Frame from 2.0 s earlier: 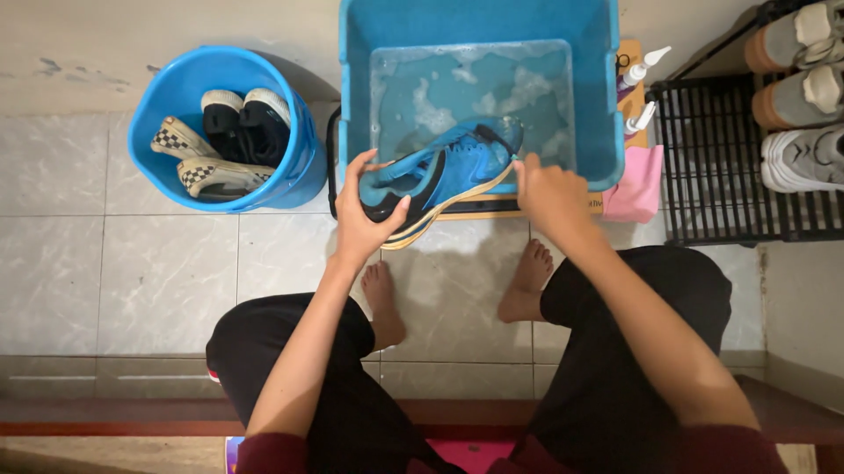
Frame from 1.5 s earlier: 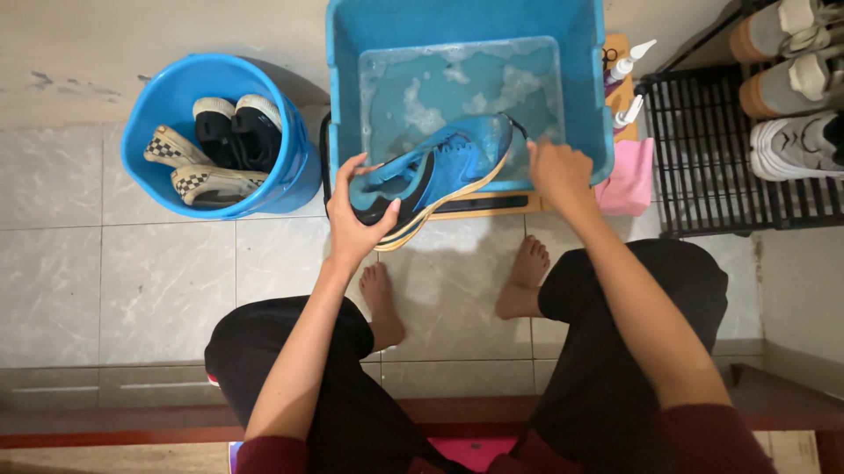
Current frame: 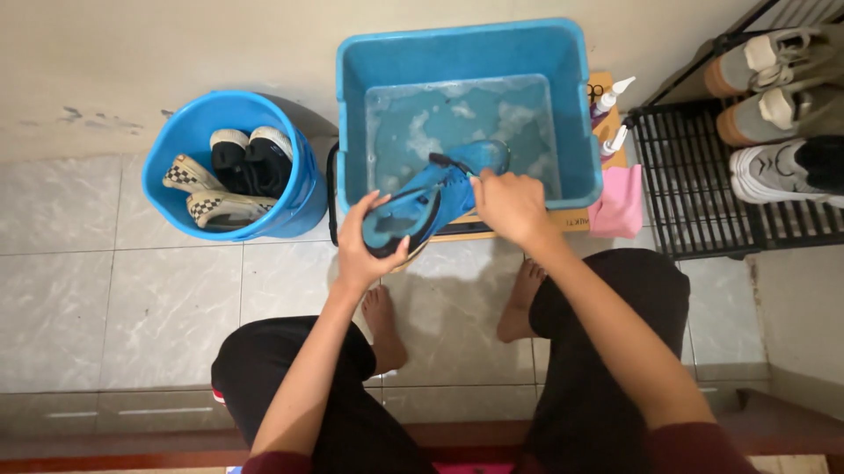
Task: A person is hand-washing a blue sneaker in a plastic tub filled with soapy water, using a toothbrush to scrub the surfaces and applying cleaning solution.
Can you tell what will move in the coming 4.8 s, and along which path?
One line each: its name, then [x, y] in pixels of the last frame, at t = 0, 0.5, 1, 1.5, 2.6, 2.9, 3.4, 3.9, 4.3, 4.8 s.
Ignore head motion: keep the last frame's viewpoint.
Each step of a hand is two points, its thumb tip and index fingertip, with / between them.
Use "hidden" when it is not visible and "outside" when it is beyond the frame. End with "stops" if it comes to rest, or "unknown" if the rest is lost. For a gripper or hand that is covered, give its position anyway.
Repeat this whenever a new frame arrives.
blue sneaker: [435, 198] [430, 202] [428, 201] [429, 202] [431, 201] [433, 202] [433, 201] [432, 199] [428, 190] [419, 181]
black and green toothbrush: [467, 171] [486, 164] [483, 163] [451, 182] [529, 134] [496, 179] [517, 159] [538, 141] [468, 197] [448, 197]
left hand: [412, 238]/[377, 191] [406, 231]/[377, 194] [406, 228]/[376, 191] [407, 230]/[377, 192] [405, 229]/[377, 198] [406, 228]/[377, 198] [406, 227]/[378, 197] [399, 212]/[372, 183] [386, 178]/[369, 163] [375, 170]/[363, 165]
right hand: [473, 182]/[487, 194] [492, 176]/[504, 186] [491, 174]/[507, 187] [463, 192]/[476, 195] [528, 148]/[547, 163] [506, 193]/[520, 203] [522, 168]/[539, 179] [537, 155]/[546, 169] [477, 220]/[474, 212] [453, 215]/[456, 208]

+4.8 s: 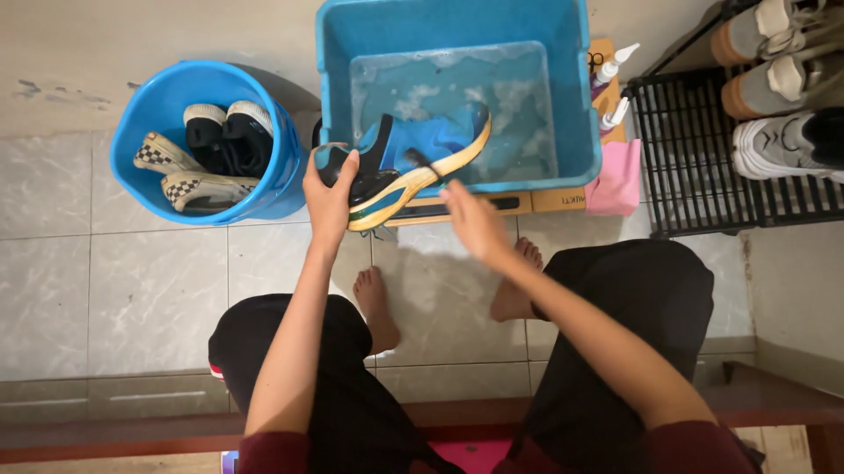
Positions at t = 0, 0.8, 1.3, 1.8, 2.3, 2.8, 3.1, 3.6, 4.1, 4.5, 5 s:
blue sneaker: [406, 162] [402, 162] [403, 162] [406, 163] [408, 165] [406, 165] [406, 163] [402, 163] [405, 166] [396, 157] [392, 152]
black and green toothbrush: [438, 178] [437, 177] [447, 157] [427, 164] [437, 160] [440, 141] [409, 184] [455, 154] [486, 129] [406, 199] [439, 163]
left hand: [358, 150]/[346, 144] [359, 149]/[340, 144] [360, 154]/[344, 146] [365, 154]/[348, 145] [361, 157]/[348, 150] [359, 152]/[348, 149] [358, 152]/[347, 148] [353, 149]/[343, 149] [354, 156]/[342, 145] [327, 151]/[326, 143] [322, 153]/[324, 143]
right hand: [443, 197]/[446, 189] [446, 197]/[445, 198] [452, 177]/[456, 183] [435, 184]/[437, 189] [440, 177]/[446, 185] [450, 169]/[452, 174] [419, 200]/[421, 199] [460, 165]/[465, 173] [486, 139]/[498, 153] [415, 212]/[424, 207] [444, 179]/[461, 189]

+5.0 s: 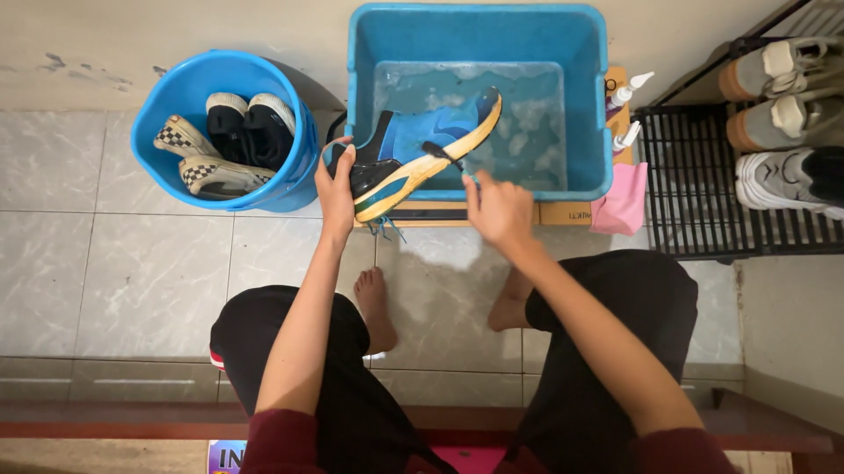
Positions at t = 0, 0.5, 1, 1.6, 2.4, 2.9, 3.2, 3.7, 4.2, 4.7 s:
blue sneaker: [417, 151] [418, 155] [428, 160] [427, 162] [429, 166] [432, 168] [432, 171] [441, 179] [431, 169] [421, 160]
black and green toothbrush: [459, 167] [509, 139] [540, 118] [432, 188] [505, 153] [520, 143] [532, 134] [554, 124] [519, 129] [439, 209]
left hand: [350, 145]/[352, 137] [353, 144]/[352, 135] [361, 149]/[356, 133] [364, 147]/[359, 137] [377, 155]/[366, 140] [385, 159]/[371, 140] [392, 166]/[378, 145] [412, 171]/[388, 139] [398, 162]/[368, 143] [382, 149]/[351, 146]
right hand: [463, 182]/[477, 194] [514, 147]/[525, 164] [540, 131]/[552, 149] [437, 202]/[444, 203] [512, 160]/[521, 177] [524, 149]/[536, 167] [535, 141]/[544, 159] [555, 125]/[538, 138] [517, 134]/[504, 147] [440, 225]/[443, 220]

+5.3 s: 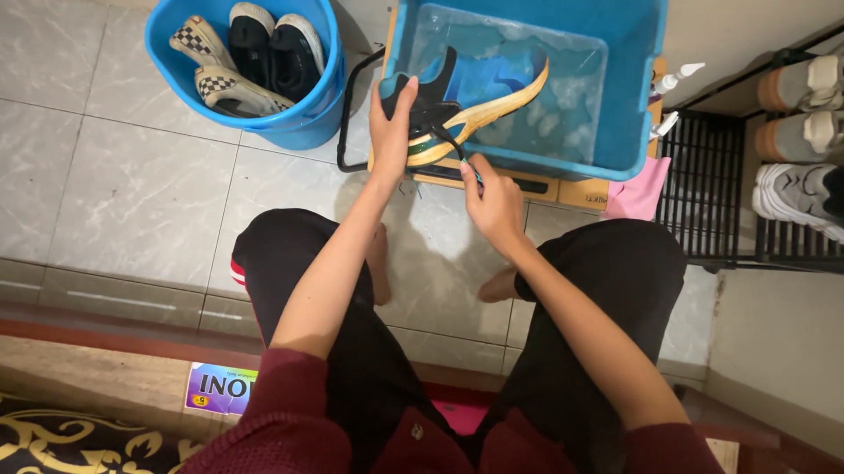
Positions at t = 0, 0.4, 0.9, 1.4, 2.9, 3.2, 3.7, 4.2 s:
black and green toothbrush: [462, 155] [489, 133] [519, 121] [541, 102] [541, 102] [555, 91] [470, 145] [549, 106]
left hand: [412, 81]/[403, 68] [406, 80]/[403, 69] [406, 80]/[404, 71] [405, 79]/[402, 67] [412, 74]/[403, 52] [413, 72]/[404, 43] [396, 71]/[394, 46] [396, 71]/[394, 47]
right hand: [465, 167]/[468, 178] [490, 148]/[493, 162] [520, 134]/[522, 152] [541, 115]/[536, 139] [543, 118]/[539, 136] [554, 104]/[540, 125] [475, 163]/[483, 164] [551, 120]/[551, 135]

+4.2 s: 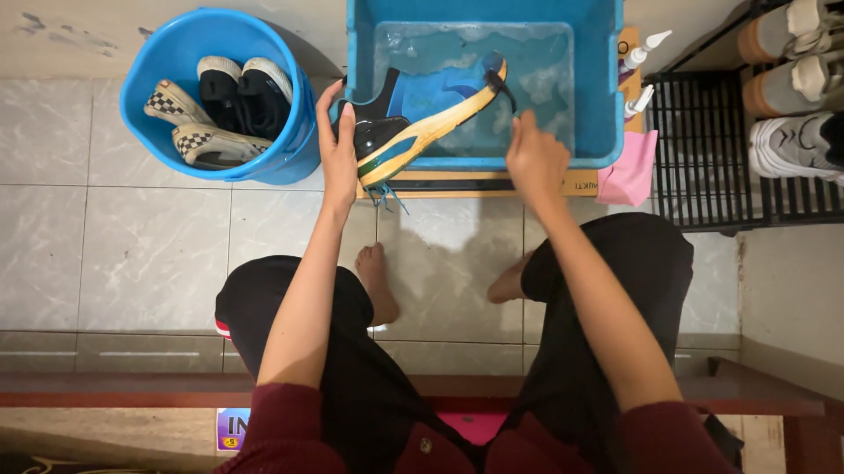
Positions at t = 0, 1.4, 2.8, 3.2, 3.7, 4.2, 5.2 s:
black and green toothbrush: [513, 107] [512, 113] [532, 114] [497, 141] [484, 145] [539, 105] [484, 136]
left hand: [346, 108]/[341, 84] [344, 101]/[342, 77] [353, 100]/[345, 70] [354, 101]/[339, 70] stops
right hand: [517, 121]/[521, 135] [520, 130]/[522, 136] [536, 126]/[537, 128] [507, 152]/[508, 153] [494, 157]/[496, 159] [539, 116]/[536, 132] [489, 152]/[494, 161]

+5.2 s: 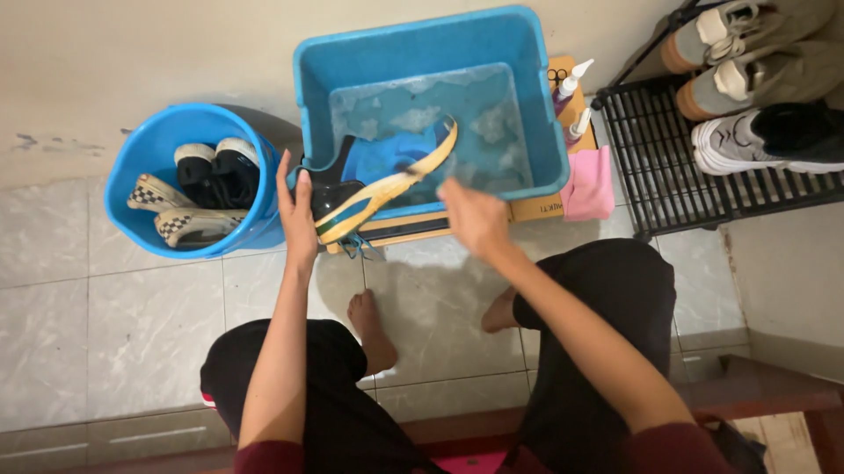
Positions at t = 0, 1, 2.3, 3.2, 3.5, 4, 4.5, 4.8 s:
blue sneaker: [381, 175] [379, 170] [369, 176] stops
black and green toothbrush: [435, 182] [429, 187] [413, 204] [421, 191] [391, 218] stops
left hand: [303, 173]/[283, 151] [302, 170]/[281, 148] [308, 180]/[301, 171] stops
right hand: [442, 196]/[450, 203] [436, 199]/[444, 204] [418, 219]/[420, 215] [421, 207]/[427, 207] [397, 240]/[403, 236] [402, 232]/[407, 229] [398, 233]/[401, 234] [397, 230]/[400, 226]

